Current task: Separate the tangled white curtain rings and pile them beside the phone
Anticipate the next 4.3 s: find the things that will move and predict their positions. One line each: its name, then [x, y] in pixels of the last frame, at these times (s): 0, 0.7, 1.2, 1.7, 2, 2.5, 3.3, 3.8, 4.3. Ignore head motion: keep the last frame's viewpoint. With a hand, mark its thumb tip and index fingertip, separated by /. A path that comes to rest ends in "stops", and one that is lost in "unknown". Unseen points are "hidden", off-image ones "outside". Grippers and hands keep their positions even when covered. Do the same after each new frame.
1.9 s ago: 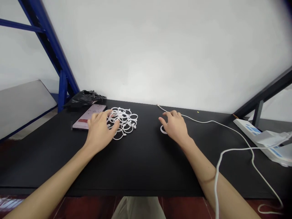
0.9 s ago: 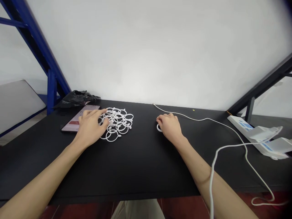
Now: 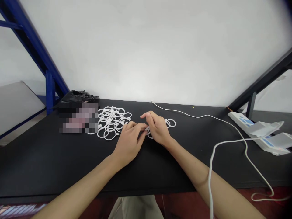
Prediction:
white curtain ring: [147, 128] [142, 125] [142, 128] [141, 129] [136, 125] [106, 123] hidden hidden hidden
white curtain ring: [151, 134] [149, 138] [149, 138] [149, 138] [149, 138] [148, 138] [134, 135] [131, 135] [128, 131]
left hand: [146, 132]/[149, 130] [140, 129]/[144, 126] [143, 132]/[145, 132] [142, 129]/[140, 123] [140, 128]/[138, 119] [113, 121]/[111, 116] [136, 140]/[134, 129] [134, 139]/[133, 132] [131, 136]/[131, 126]
right hand: [146, 114]/[141, 119] [145, 116]/[140, 120] [142, 118]/[142, 122] [141, 119]/[141, 123] [144, 115]/[142, 118] [145, 129]/[150, 130] [134, 127]/[131, 127] [132, 131]/[129, 129] [136, 125]/[134, 121]

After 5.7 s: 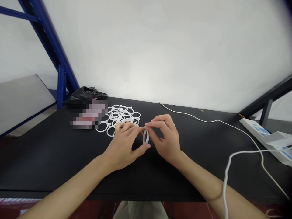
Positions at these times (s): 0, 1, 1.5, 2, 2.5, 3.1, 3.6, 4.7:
white curtain ring: [146, 137] [143, 133] [139, 128] hidden hidden hidden hidden hidden
pair of white curtain rings: [182, 127] [182, 127] [182, 127] [168, 123] [165, 121] [144, 128] [145, 128] [125, 116]
left hand: [147, 142]/[145, 132] [145, 137]/[143, 128] [140, 132]/[139, 121] [124, 112]/[122, 109] [121, 109]/[118, 102] [145, 133]/[147, 122] [148, 136]/[148, 123] [125, 112]/[123, 103]
right hand: [149, 127]/[146, 126] [143, 134]/[144, 128] [163, 114]/[163, 116] [162, 121]/[164, 122] [157, 119]/[158, 120] [144, 130]/[145, 125] [146, 128]/[148, 126] [148, 127]/[146, 125]

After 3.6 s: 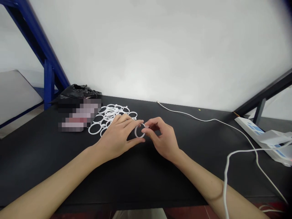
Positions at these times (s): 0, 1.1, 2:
pair of white curtain rings: [140, 131] [118, 117] hidden
left hand: [144, 137]/[143, 124] [120, 113]/[117, 103] [137, 127]/[136, 114]

